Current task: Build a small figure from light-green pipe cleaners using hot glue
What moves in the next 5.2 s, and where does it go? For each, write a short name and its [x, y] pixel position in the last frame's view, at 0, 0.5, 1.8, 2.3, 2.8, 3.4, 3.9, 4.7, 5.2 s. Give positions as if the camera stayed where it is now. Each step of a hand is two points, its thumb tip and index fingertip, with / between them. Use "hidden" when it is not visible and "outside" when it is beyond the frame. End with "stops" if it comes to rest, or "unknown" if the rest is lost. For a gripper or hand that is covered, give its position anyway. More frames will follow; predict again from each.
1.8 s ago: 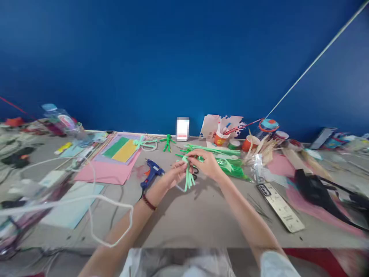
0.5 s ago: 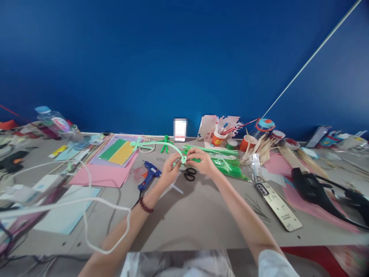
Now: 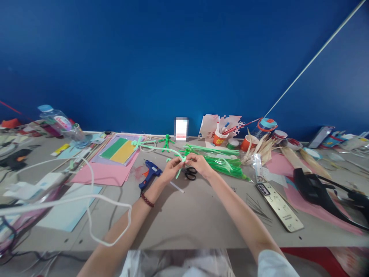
right hand: [184, 161]/[186, 164] [185, 160]/[185, 162] [185, 157]/[186, 160] [186, 156]/[186, 159] [187, 155]/[188, 160] [189, 153]/[189, 159] [186, 157]/[186, 157] [185, 158]/[184, 162] [183, 160]/[183, 161]

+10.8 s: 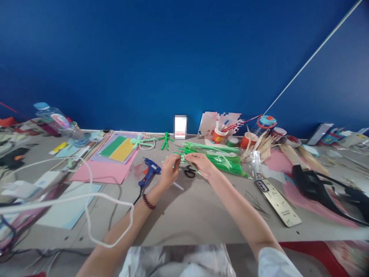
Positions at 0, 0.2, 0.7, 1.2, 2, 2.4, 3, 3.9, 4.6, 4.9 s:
left hand: [178, 160]/[182, 160] [178, 161]/[182, 161] [184, 161]/[186, 158] [187, 163]/[187, 166] [184, 160]/[186, 161] stops

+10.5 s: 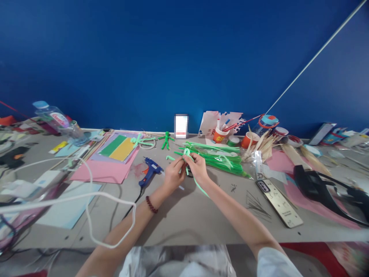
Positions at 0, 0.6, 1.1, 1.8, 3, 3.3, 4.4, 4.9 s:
left hand: [183, 166]/[188, 163] [183, 166]/[188, 165] [184, 163]/[186, 164] [184, 165]/[187, 164] [181, 160]/[181, 158] [183, 160]/[184, 159] [184, 167]/[187, 167] [186, 170]/[189, 170]
right hand: [184, 155]/[188, 162] [185, 156]/[187, 163] [187, 154]/[188, 158] [185, 155]/[187, 159] [188, 156]/[183, 156] [189, 157]/[182, 156] [188, 168]/[187, 165] [190, 169]/[188, 168]

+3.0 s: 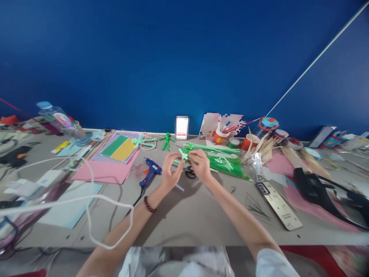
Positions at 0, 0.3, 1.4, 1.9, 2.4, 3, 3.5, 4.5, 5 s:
light-green pipe cleaner figure: [184, 156] [186, 156] [187, 162] [188, 164] [188, 164] [188, 166] stops
left hand: [182, 161]/[182, 159] [184, 162]/[185, 160] [185, 168]/[187, 168] [187, 171]/[189, 171] [190, 173]/[190, 171] [187, 171]/[186, 173] [185, 170]/[187, 166] [186, 172]/[188, 172] [185, 171]/[188, 174]
right hand: [188, 158]/[184, 157] [190, 158]/[183, 157] [189, 169]/[188, 166] [190, 170]/[189, 169] [192, 169]/[190, 169] [191, 170]/[190, 172] [193, 170]/[191, 171] [190, 172]/[190, 174] [190, 172]/[189, 175]

